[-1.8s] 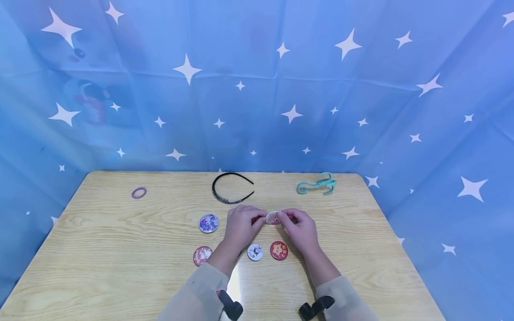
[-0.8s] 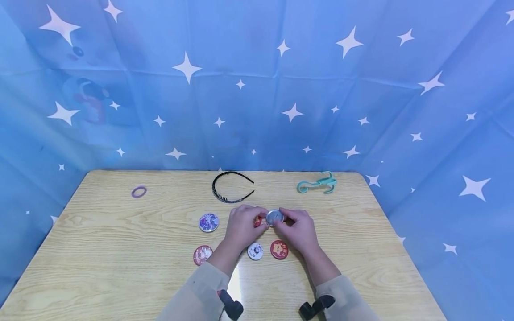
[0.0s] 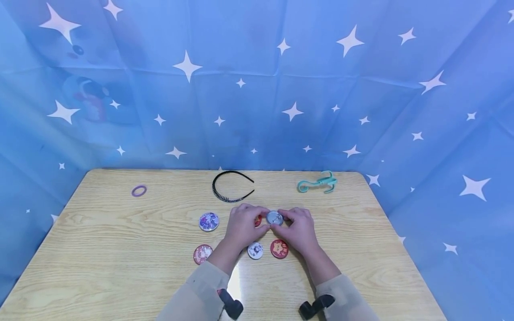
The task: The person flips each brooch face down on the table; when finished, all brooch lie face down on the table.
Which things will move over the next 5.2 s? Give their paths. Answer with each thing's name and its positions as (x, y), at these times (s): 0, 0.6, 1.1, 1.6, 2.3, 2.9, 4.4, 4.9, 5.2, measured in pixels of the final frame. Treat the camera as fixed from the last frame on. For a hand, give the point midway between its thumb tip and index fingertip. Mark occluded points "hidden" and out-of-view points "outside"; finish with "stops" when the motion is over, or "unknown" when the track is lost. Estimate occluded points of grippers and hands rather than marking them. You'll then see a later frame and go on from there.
left hand: (277, 219) (272, 216) (259, 214) (258, 213) (255, 217) stops
right hand: (282, 219) (281, 213) (262, 213) (259, 215) (261, 217) (259, 218) (263, 212) stops

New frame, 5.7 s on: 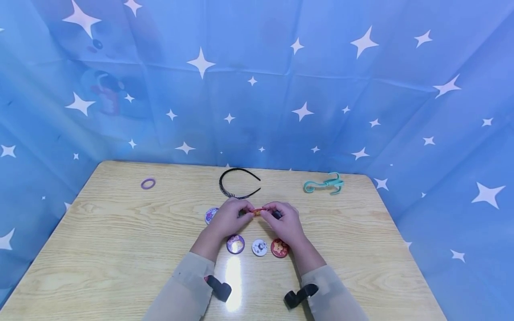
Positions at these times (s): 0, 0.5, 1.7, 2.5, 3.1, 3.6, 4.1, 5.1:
left hand: (260, 215) (261, 217) (261, 219) (258, 219) (236, 212) stops
right hand: (268, 211) (268, 212) (264, 220) (267, 216) (259, 213) (245, 217) stops

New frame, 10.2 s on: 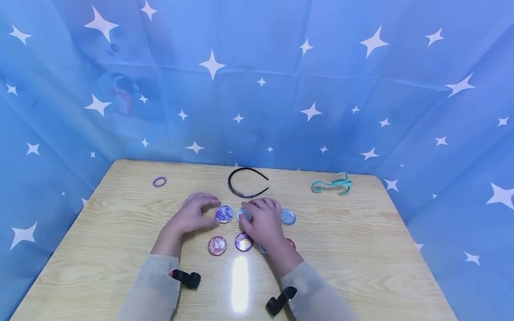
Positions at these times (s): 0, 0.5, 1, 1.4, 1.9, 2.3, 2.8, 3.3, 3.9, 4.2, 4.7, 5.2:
right hand: (247, 209) (232, 213) (232, 214) (232, 214) (233, 213) (234, 211) (236, 211) (235, 207) (233, 210) (232, 210) (231, 213) (229, 215)

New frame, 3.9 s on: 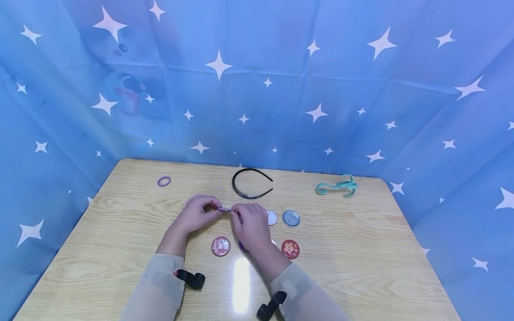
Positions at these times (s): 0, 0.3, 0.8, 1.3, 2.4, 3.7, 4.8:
left hand: (227, 211) (228, 212) (227, 214) (227, 216) (225, 213) (227, 248) (225, 247)
right hand: (238, 211) (237, 211) (235, 213) (233, 216) (236, 218) (231, 244) (227, 247)

